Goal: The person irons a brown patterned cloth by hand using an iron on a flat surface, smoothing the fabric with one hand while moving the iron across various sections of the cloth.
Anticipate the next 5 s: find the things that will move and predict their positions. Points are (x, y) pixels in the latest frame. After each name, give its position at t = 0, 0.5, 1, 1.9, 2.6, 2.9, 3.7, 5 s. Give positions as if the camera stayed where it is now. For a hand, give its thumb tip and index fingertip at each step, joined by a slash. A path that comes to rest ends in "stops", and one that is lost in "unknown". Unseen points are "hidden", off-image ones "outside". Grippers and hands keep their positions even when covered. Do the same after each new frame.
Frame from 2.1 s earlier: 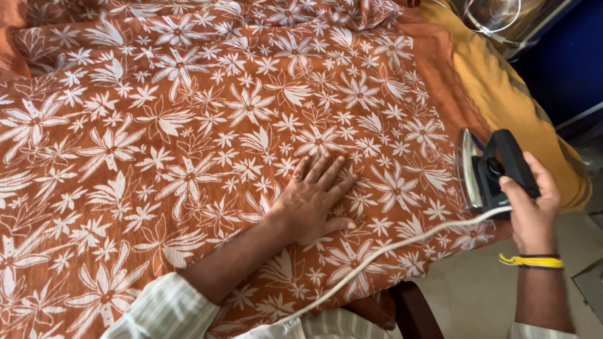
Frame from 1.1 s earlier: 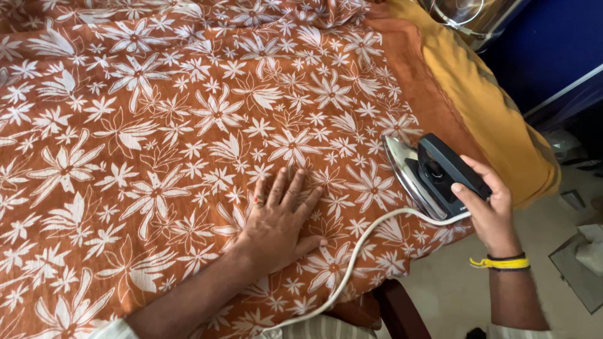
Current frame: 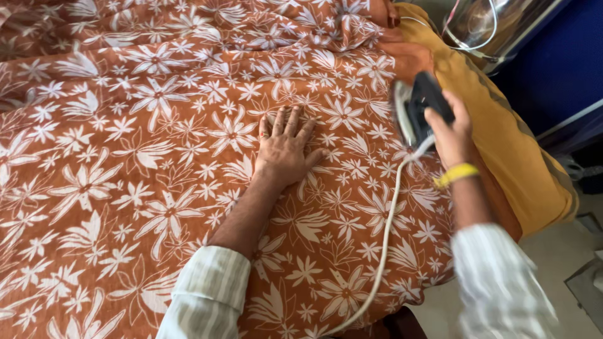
black and chrome clothes iron: (419, 111) (422, 113) (403, 222) (350, 164) (302, 194) (287, 184) (248, 257) (158, 219)
left hand: (327, 152)/(314, 117) (322, 165)/(311, 132) (305, 185)/(297, 150) (259, 212)/(253, 172) (199, 184)/(184, 152) (192, 186)/(178, 154) (158, 183)/(148, 155) outside
right hand: (429, 113)/(442, 94) (432, 113)/(445, 95) (430, 236)/(422, 204) (368, 166)/(371, 138) (327, 200)/(321, 171) (310, 186)/(303, 157) (282, 258)/(266, 235) (178, 215)/(163, 184)

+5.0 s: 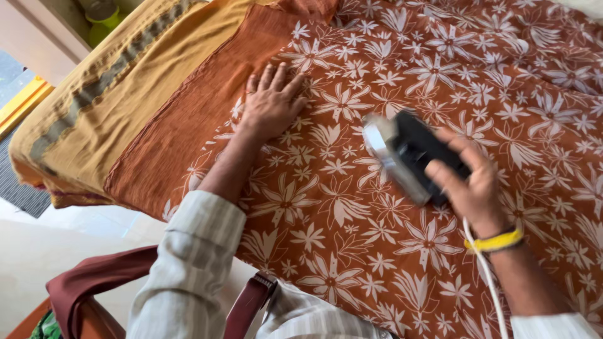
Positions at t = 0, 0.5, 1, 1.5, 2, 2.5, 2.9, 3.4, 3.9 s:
black and chrome clothes iron: (411, 157) (368, 152) (329, 218) (305, 178) (271, 139) (256, 153) (253, 149) (194, 142) (256, 159)
left hand: (306, 98)/(302, 71) (294, 101)/(293, 73) (296, 99)/(297, 74) (241, 119)/(241, 91) (208, 102)/(206, 89) (268, 138)/(241, 129) (257, 125)/(235, 125) (191, 119)/(168, 120) (258, 146)/(236, 139)
right hand: (431, 167)/(438, 136) (383, 159)/(390, 134) (357, 233)/(350, 203) (337, 187)/(327, 159) (264, 164)/(278, 126) (306, 164)/(304, 137) (302, 162)/(298, 134) (292, 180)/(293, 139) (301, 157)/(312, 123)

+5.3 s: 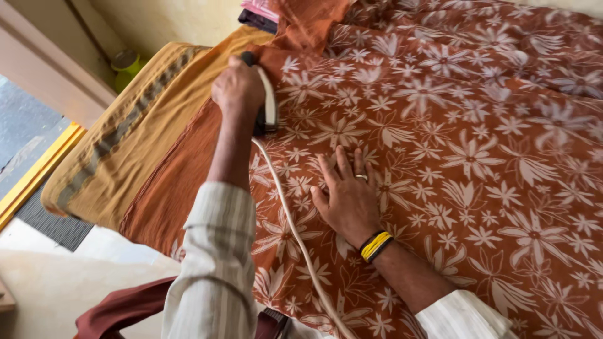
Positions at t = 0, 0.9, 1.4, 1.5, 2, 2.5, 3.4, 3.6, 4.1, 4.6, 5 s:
black and chrome clothes iron: (260, 96) (310, 109) (301, 118) (327, 118) (394, 173) (410, 161) (354, 227) (383, 193) (420, 177) (421, 192) (420, 185)
brown cloth with white flowers: (419, 165) (419, 165) (419, 165) (419, 165) (399, 136) (393, 135) (396, 157) (382, 153) (406, 172) (415, 176) (410, 178)
left hand: (251, 66)/(238, 72) (293, 72)/(272, 86) (247, 106)/(225, 91) (247, 108)/(224, 92) (165, 161)/(148, 164) (145, 174)/(149, 185) (123, 282)/(132, 279) (93, 254)/(95, 256) (389, 323)/(400, 305) (401, 334)/(422, 315) (424, 333)/(435, 321)
right hand: (315, 188)/(325, 154) (320, 160)/(349, 123) (315, 124)/(316, 97) (340, 123)/(340, 101) (419, 185)/(418, 160) (436, 166)/(435, 141) (392, 233)/(376, 205) (412, 199)/(406, 172) (444, 183)/(450, 156) (451, 195)/(454, 168) (450, 197)/(450, 168)

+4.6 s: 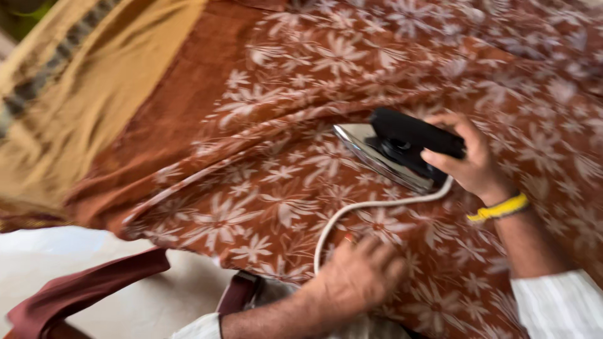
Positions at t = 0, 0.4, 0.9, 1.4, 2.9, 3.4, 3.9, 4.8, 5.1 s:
black and chrome clothes iron: (398, 151) (398, 144) (374, 153) (390, 152) (337, 128) (294, 184) (314, 82) (277, 123) (331, 130)
brown cloth with white flowers: (386, 137) (383, 139) (393, 138) (386, 140) (383, 142) (385, 132) (381, 118) (406, 141) (417, 148)
left hand: (378, 289)/(397, 270) (400, 286)/(410, 274) (404, 294)/(417, 284) (404, 302)/(421, 294) (292, 298)/(288, 289) (209, 161)/(215, 139) (115, 163)/(95, 172) (256, 95)/(251, 92) (349, 117)/(340, 92)
right hand: (426, 153)/(431, 125) (426, 155)/(428, 126) (401, 165)/(401, 136) (415, 159)/(415, 130) (361, 131)/(360, 104) (324, 194)/(313, 170) (330, 89)/(337, 60) (349, 153)/(344, 111) (450, 170)/(450, 156)

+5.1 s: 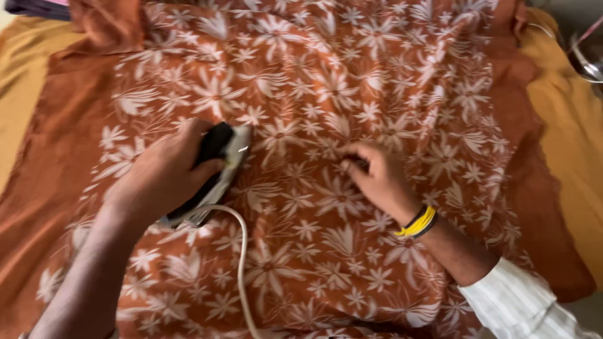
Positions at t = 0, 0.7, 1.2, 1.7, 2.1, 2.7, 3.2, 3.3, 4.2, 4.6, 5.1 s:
black and chrome clothes iron: (209, 173) (281, 122) (273, 109) (271, 109) (273, 114) (252, 92) (328, 85) (333, 86) (421, 112) (435, 102) (436, 96)
brown cloth with white flowers: (301, 155) (319, 151) (310, 156) (307, 152) (311, 152) (313, 146) (313, 146) (313, 146) (326, 143) (314, 125) (332, 126)
left hand: (220, 155)/(203, 133) (293, 103)/(280, 88) (285, 84)/(271, 66) (281, 84)/(268, 67) (283, 88)/(269, 73) (264, 68)/(253, 54) (350, 61)/(335, 48) (359, 63)/(345, 48) (455, 95)/(440, 73) (469, 84)/(453, 65) (470, 77)/(453, 58)
right hand: (338, 163)/(335, 149) (325, 149)/(331, 116) (302, 222)/(307, 174) (356, 178)/(364, 146) (392, 95)/(406, 72) (385, 94)/(398, 68) (393, 92)/(400, 66) (393, 92)/(401, 64) (567, 158)/(589, 152) (558, 158)/(586, 156) outside

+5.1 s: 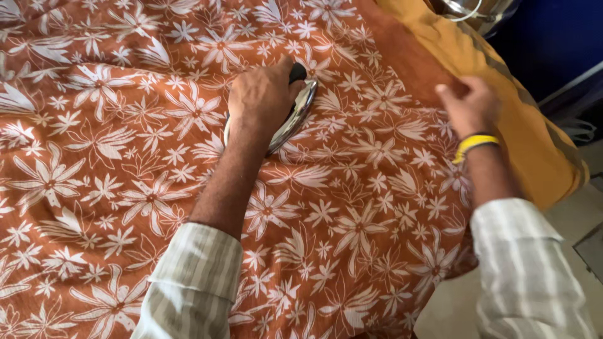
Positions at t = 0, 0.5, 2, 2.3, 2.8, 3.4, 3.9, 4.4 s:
black and chrome clothes iron: (285, 109) (288, 101) (310, 135) (311, 139) (308, 122) (291, 84) (286, 74) (305, 93)
brown cloth with white flowers: (212, 165) (214, 153) (246, 176) (234, 173) (208, 160) (199, 139) (198, 134) (201, 151)
left hand: (303, 85)/(284, 73) (304, 79)/(285, 74) (330, 115)/(314, 100) (334, 119)/(322, 105) (334, 106)/(315, 99) (322, 67)/(303, 60) (314, 61)/(297, 54) (320, 49)/(308, 31)
right hand: (439, 92)/(461, 83) (408, 47)/(418, 43) (484, 226)/(480, 215) (538, 231)/(542, 235) (395, 107)/(403, 88) (385, 27)/(396, 19) outside (355, 70)/(361, 47)

